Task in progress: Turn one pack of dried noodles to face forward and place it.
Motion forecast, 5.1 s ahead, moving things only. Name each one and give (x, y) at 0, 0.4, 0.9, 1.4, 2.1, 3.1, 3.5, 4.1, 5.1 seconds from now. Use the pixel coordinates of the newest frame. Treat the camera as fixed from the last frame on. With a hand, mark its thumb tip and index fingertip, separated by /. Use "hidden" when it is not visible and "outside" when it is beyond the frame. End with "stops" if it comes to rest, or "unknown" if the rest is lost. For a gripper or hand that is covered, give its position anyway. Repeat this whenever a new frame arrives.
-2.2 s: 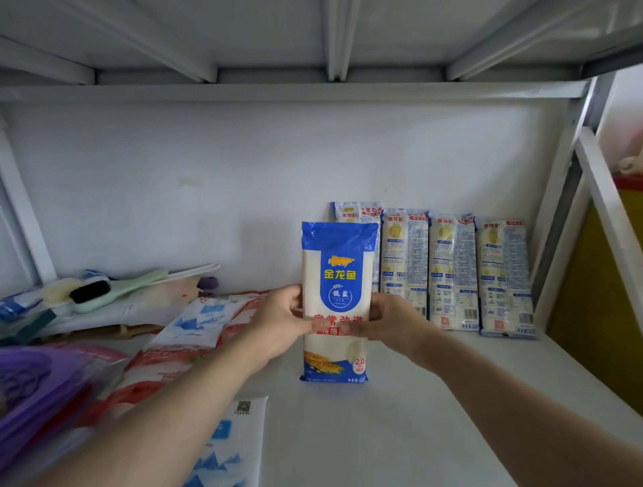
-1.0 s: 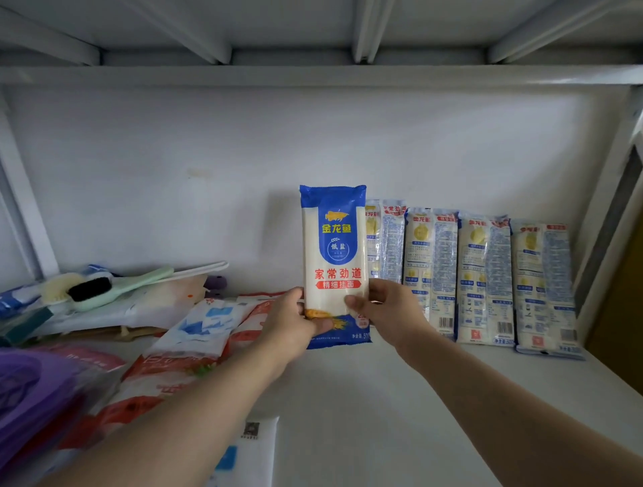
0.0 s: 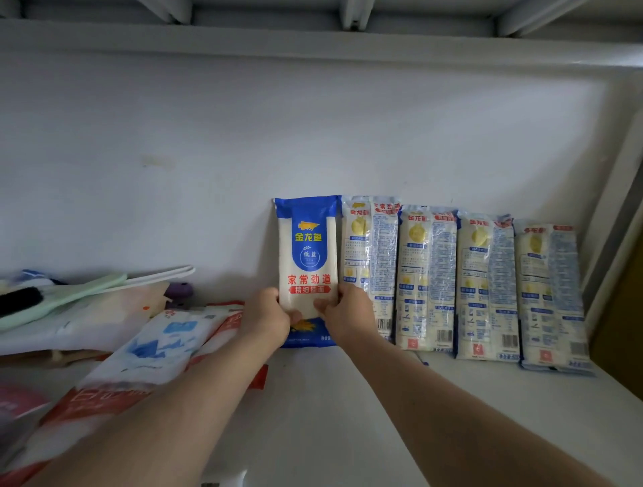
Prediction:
blue and white dried noodle pack: (370, 267) (370, 267) (370, 267) (370, 267) (388, 267) (437, 301) (440, 314) (478, 352) (468, 333)
left hand: (298, 316)/(293, 305) (297, 317)/(297, 305) (299, 313)/(288, 296) (353, 289)/(341, 265) (377, 293)/(354, 273) (422, 334)/(398, 293) (424, 352)/(400, 317) (441, 281)/(416, 278) (410, 194)/(413, 233)
right hand: (324, 300)/(324, 293) (315, 301)/(326, 305) (323, 305)/(326, 305) (377, 293)/(382, 296) (396, 302)/(383, 298) (413, 284)/(398, 285) (409, 284)/(400, 282) (440, 229)/(427, 246) (370, 320)/(400, 285)

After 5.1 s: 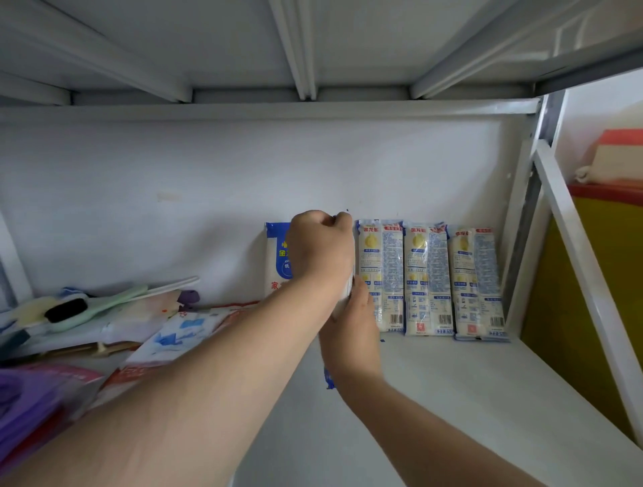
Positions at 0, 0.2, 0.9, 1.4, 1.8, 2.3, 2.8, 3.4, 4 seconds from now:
blue and white dried noodle pack: (344, 293) (345, 293) (324, 308) (328, 290) (355, 286) (343, 282) (337, 276) stops
left hand: (337, 219)/(333, 244) (340, 211)/(335, 239) (304, 214)/(304, 223) (305, 200)/(299, 214) (332, 240)/(319, 250) (342, 324)/(331, 305) (328, 319)/(314, 269) (321, 314)/(310, 269) (322, 356)/(320, 313)
right hand: (322, 302)/(344, 278) (333, 293)/(337, 290) (324, 304)/(319, 295) (326, 326)/(327, 314) (354, 311)/(352, 312) (352, 300)/(358, 292) (344, 285)/(351, 282) (345, 289)/(347, 287) (333, 312)/(340, 291)

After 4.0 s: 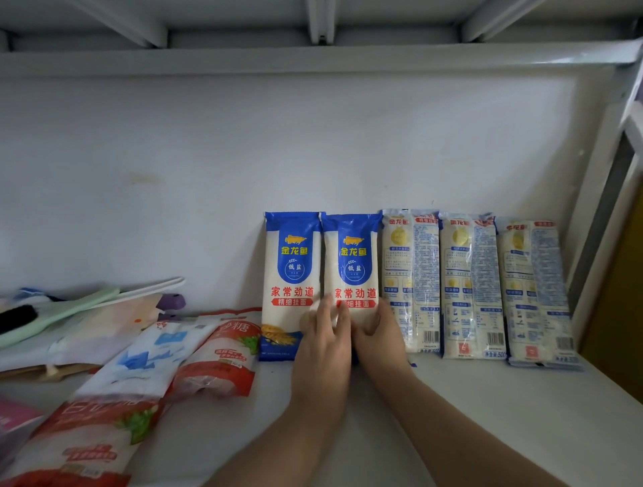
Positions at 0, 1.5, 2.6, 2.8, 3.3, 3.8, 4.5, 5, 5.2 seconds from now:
blue and white dried noodle pack: (412, 280) (419, 279) (442, 277) (441, 280) (417, 297) (414, 279) (417, 339) (448, 343) (440, 362)
left hand: (336, 382)/(334, 327) (422, 329)/(393, 288) (443, 315)/(415, 289) (458, 334)/(424, 297) (443, 340)/(410, 304) (405, 346)/(396, 323) (452, 360)/(414, 324) (456, 266)/(400, 244) (431, 230)/(425, 232)
right hand: (351, 326)/(359, 300) (436, 303)/(443, 284) (442, 285)/(440, 284) (445, 288)/(431, 285) (421, 288)/(417, 294) (362, 287)/(398, 290) (409, 306)/(400, 294) (414, 320)/(411, 302) (405, 340)/(404, 319)

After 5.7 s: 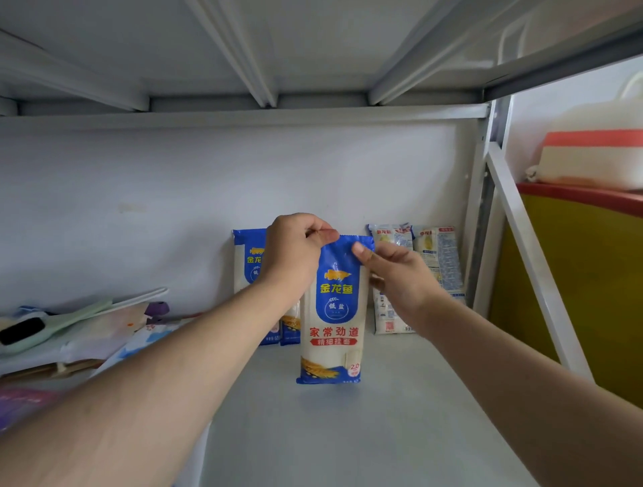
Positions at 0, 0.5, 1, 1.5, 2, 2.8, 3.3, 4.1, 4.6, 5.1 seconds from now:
blue and white dried noodle pack: (335, 309) (347, 309) (333, 301) (349, 292) (358, 283) (343, 281) (344, 280) (345, 278) (343, 273) (343, 273)
blue and white dried noodle pack: (391, 239) (391, 239) (391, 239) (391, 239) (391, 239) (391, 239) (391, 239) (391, 239) (391, 239) (411, 270)
left hand: (333, 228)/(335, 234) (321, 226)/(312, 250) (314, 215)/(305, 243) (350, 323)/(339, 306) (358, 317)/(340, 293) (339, 324)/(321, 278) (338, 328)/(330, 288) (336, 342)/(328, 302) (363, 321)/(359, 290) (399, 300)/(386, 291)
right hand: (354, 249)/(345, 250) (358, 225)/(351, 231) (333, 313)/(334, 301) (349, 299)/(350, 289) (360, 301)/(362, 296) (348, 292)/(356, 288) (344, 292)/(353, 285) (342, 298)/(353, 284) (381, 295)/(391, 281) (403, 303)/(408, 304)

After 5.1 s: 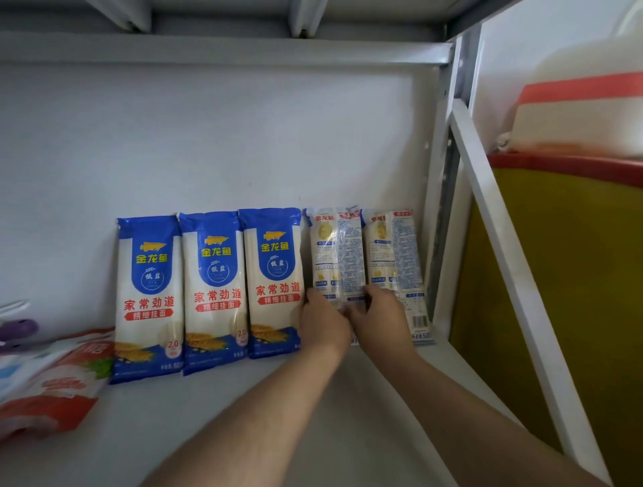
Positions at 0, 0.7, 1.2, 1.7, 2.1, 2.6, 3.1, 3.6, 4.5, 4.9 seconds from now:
blue and white dried noodle pack: (338, 273) (328, 267) (286, 300) (259, 298) (256, 348) (229, 375) (234, 363) (243, 350) (311, 299) (346, 300)
left hand: (344, 304)/(328, 292) (340, 310)/(319, 284) (313, 352)/(296, 319) (275, 359)/(268, 314) (213, 250)/(219, 253) (198, 227)/(211, 262) (191, 221)/(192, 242) (201, 207)/(216, 240) (320, 367)/(289, 323) (326, 381)/(309, 302)
right hand: (349, 307)/(355, 308) (347, 276)/(360, 269) (310, 298)/(312, 294) (214, 314)/(240, 314) (263, 320)/(266, 324) (258, 287)/(256, 293) (275, 227)/(258, 237) (242, 345)/(254, 327) (312, 316)/(324, 303) (345, 316)/(351, 305)

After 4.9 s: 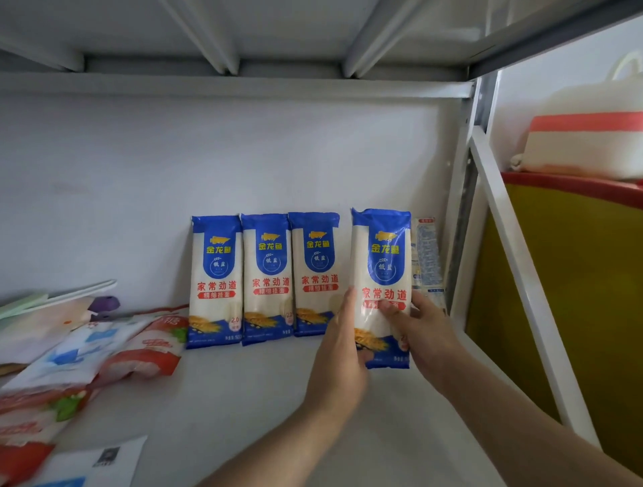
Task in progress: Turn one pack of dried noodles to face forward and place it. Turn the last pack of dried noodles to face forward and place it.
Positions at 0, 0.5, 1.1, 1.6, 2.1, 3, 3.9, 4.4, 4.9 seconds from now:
blue and white dried noodle pack: (382, 287) (356, 258) (355, 257) (355, 257) (358, 238) stops
blue and white dried noodle pack: (427, 266) (427, 266) (427, 266) (427, 266) (427, 266) (421, 274) (338, 285) (310, 279) (311, 280)
left hand: (364, 351)/(353, 287) (358, 321)/(342, 271) (354, 339)/(344, 288) (350, 334)/(346, 291) (345, 328)/(346, 289) (354, 318)/(347, 279) (367, 336)/(349, 310) (336, 331)/(320, 311) (356, 347)/(319, 289)
right hand: (380, 300)/(384, 293) (370, 286)/(373, 282) (369, 279)/(371, 277) (366, 277)/(371, 275) (395, 276)/(404, 264) (421, 283)/(426, 285) (333, 296)/(344, 304) (319, 292)/(357, 266) (308, 272)/(329, 269)

